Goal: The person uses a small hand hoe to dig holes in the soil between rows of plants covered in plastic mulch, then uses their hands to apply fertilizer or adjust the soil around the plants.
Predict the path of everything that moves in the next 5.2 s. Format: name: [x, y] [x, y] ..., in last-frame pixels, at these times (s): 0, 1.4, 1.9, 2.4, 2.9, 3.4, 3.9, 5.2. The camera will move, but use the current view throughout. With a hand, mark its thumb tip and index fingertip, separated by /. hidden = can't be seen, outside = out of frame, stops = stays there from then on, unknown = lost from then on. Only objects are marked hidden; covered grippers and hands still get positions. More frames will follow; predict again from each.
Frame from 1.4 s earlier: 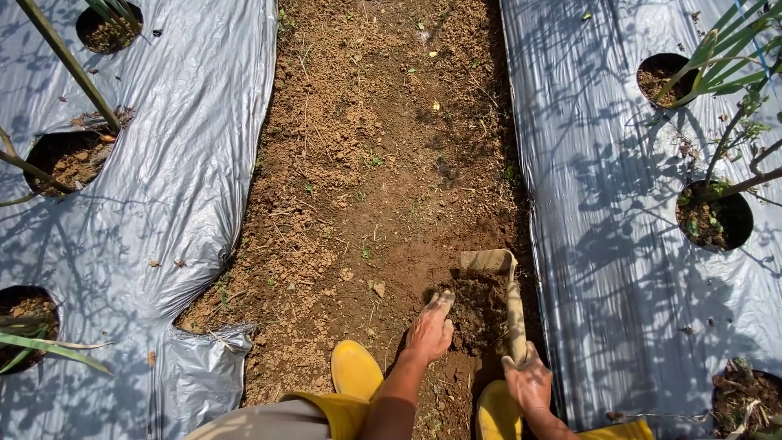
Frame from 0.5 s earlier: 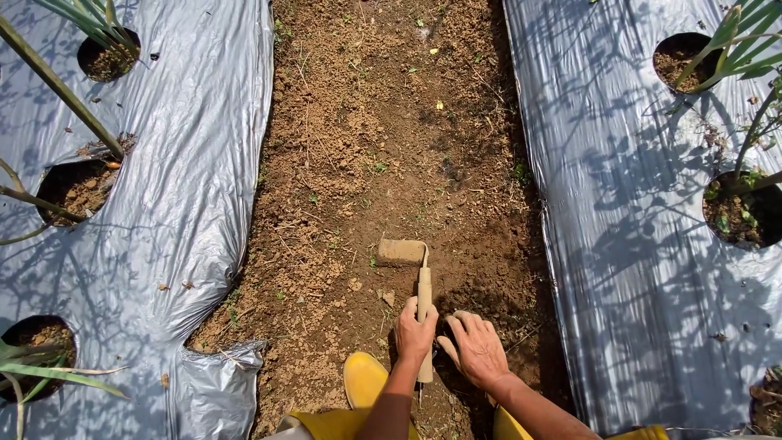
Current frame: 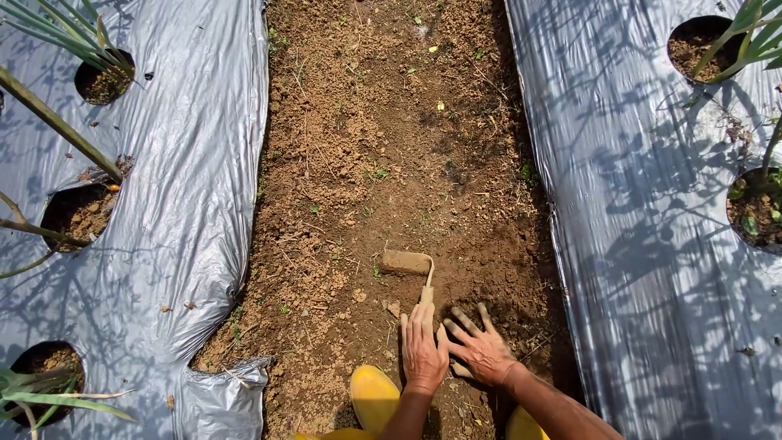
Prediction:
handful of brown soil: hidden [479, 322] [485, 307] [561, 257] [764, 230] [754, 232] [771, 213] [779, 218]
left hand: [438, 331]/[430, 304] [482, 335]/[466, 310] [483, 317]/[473, 307] [546, 275]/[546, 255] outside/[772, 196] outside [770, 255]/outside [560, 264]/[574, 242]
right hand: [478, 353]/[443, 341] [501, 337]/[475, 306] [481, 317]/[487, 310] [553, 268]/[553, 266] [768, 207]/[767, 222] outside/[778, 235] outside [619, 269]/[620, 252]

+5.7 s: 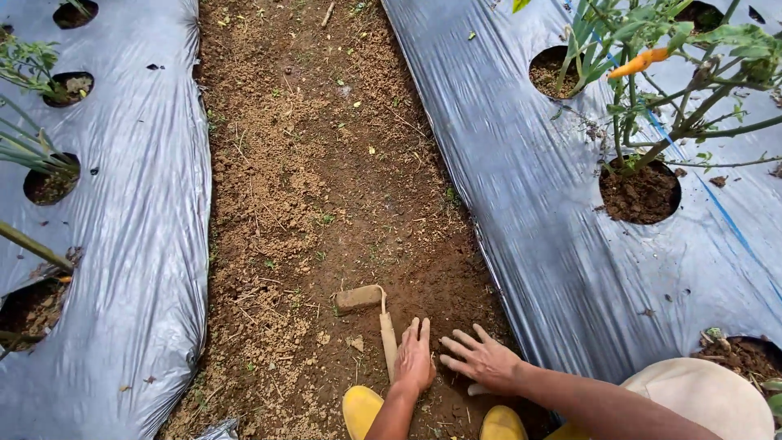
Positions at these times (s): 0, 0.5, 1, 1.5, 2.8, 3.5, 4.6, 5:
thin pale dry twig: hidden hidden [434, 388] [434, 388] [433, 338] [442, 355] [471, 320] [479, 330]
handful of brown soil: hidden hidden hidden hidden hidden [439, 358] [463, 325] [468, 337]
left hand: [420, 367]/[423, 319] [418, 372]/[425, 324] [419, 380]/[430, 338] [401, 386]/[425, 338] [440, 360]/[424, 329] [426, 366]/[426, 343] [443, 333]/[457, 324] [446, 340]/[463, 334]
right hand: [468, 395]/[440, 358] [470, 393]/[445, 383] [478, 396]/[447, 388] [478, 393]/[443, 384] [436, 346]/[440, 308] [445, 349]/[437, 342] [454, 339]/[462, 331] [457, 348]/[467, 341]

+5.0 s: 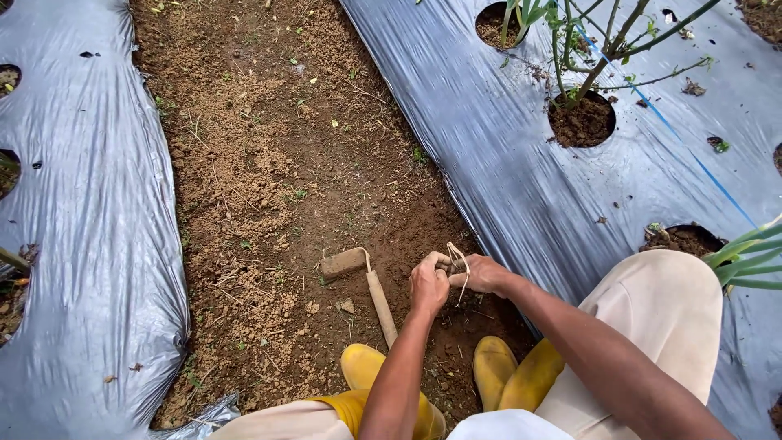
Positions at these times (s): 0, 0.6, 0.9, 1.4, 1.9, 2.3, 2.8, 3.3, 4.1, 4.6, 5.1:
small hand hoe with wooden handle: [378, 295] [378, 295] [378, 295] [378, 295] [378, 295] [378, 295] [378, 295] [378, 295] [378, 295] [380, 285] [400, 279]
thin pale dry twig: [463, 262] [483, 230] [535, 172] [644, 107] [592, 117] [559, 121] [550, 119] stops
handful of brown soil: [455, 268] [472, 242] [515, 190] [584, 129] [573, 126] [583, 122] stops
left hand: [435, 275]/[450, 267] [455, 246]/[469, 234] [499, 186]/[514, 170] [564, 150]/[576, 125] [562, 153]/[570, 135] [560, 150]/[563, 140] [557, 156]/[565, 122] [547, 163]/[568, 128] [432, 226]/[436, 211] [366, 268]/[361, 280] [394, 268]/[390, 278]
right hand: [446, 279]/[454, 274] [466, 249]/[468, 246] [512, 188]/[509, 187] [613, 71]/[623, 73] [580, 105]/[583, 95] [565, 146]/[571, 125] [567, 149]/[586, 113] [559, 156]/[581, 122] [472, 233]/[468, 209] [414, 292]/[414, 282] [398, 309]/[410, 302]

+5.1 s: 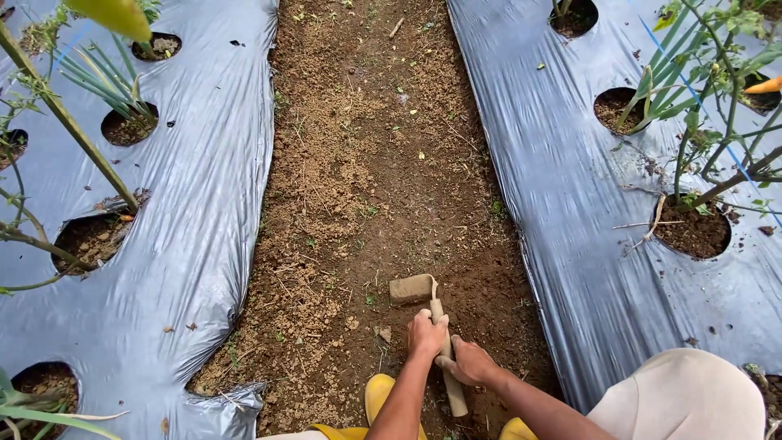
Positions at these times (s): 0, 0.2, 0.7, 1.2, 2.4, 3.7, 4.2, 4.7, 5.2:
small hand hoe with wooden handle: [441, 326] [457, 320] [478, 315] [449, 270] [371, 166] [348, 216] [330, 185] [344, 219] [341, 220]
left hand: [444, 317]/[437, 324] [458, 309]/[454, 320] [468, 303]/[463, 305] [424, 260]/[421, 241] [355, 213]/[355, 208] [310, 272]/[303, 257] [309, 286]/[302, 263] [304, 295]/[301, 272] [308, 297]/[303, 276]
right hand: [437, 360]/[450, 356] [455, 341]/[464, 333] [478, 336]/[486, 342] [451, 304]/[463, 292] [392, 169]/[399, 169] [359, 230]/[359, 233] [329, 207]/[334, 208] [358, 237]/[354, 231] [356, 241]/[351, 235]

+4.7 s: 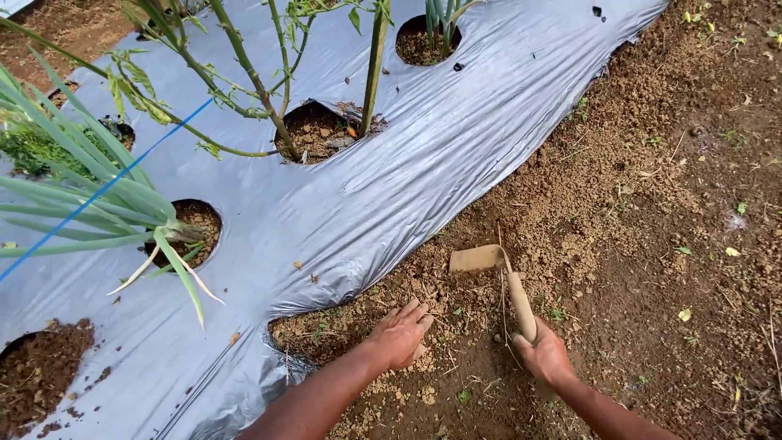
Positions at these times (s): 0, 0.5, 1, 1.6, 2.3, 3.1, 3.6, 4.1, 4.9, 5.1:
small hand hoe with wooden handle: [518, 296] [513, 294] [511, 270] [497, 276] [487, 292] [474, 342] [454, 327] [436, 327] [464, 352] [442, 332]
left hand: [414, 348]/[431, 317] [416, 352]/[429, 321] [406, 360]/[418, 328] [399, 349]/[412, 318] [402, 357]/[415, 321] [374, 339]/[410, 305] [372, 319]/[398, 286] [368, 302]/[382, 285] [380, 336]/[397, 322] [361, 310]/[377, 293]
right hand: [516, 341]/[517, 326] [509, 341]/[510, 327] [497, 314]/[500, 309] [483, 322]/[489, 303] [487, 339]/[486, 313] [490, 387]/[490, 362] [470, 364]/[466, 344] [453, 367]/[451, 338] [492, 381]/[485, 366] [459, 369]/[453, 348]

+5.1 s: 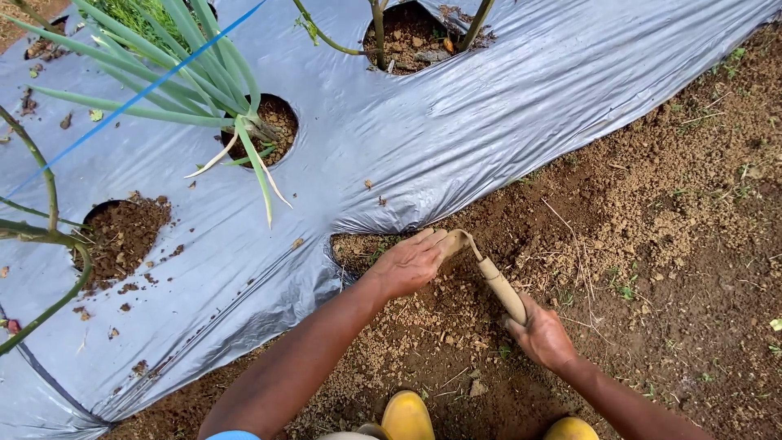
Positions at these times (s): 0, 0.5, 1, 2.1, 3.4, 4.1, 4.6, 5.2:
small hand hoe with wooden handle: [499, 284] [471, 305] [523, 290] [605, 255] [558, 315] [620, 265] [600, 278] [613, 253]
left hand: [424, 244]/[442, 230] [404, 267]/[415, 258] [441, 269]/[460, 265] [462, 287]/[489, 254] [469, 311]/[491, 286] [480, 313]/[490, 286] [479, 312]/[491, 284] [470, 311]/[487, 284]
right hand: [510, 323]/[507, 302] [491, 342]/[489, 327] [566, 320]/[556, 304] [584, 302]/[591, 290] [560, 362]/[560, 348] [596, 306]/[602, 307] [577, 317]/[584, 315] [575, 293]/[584, 293]

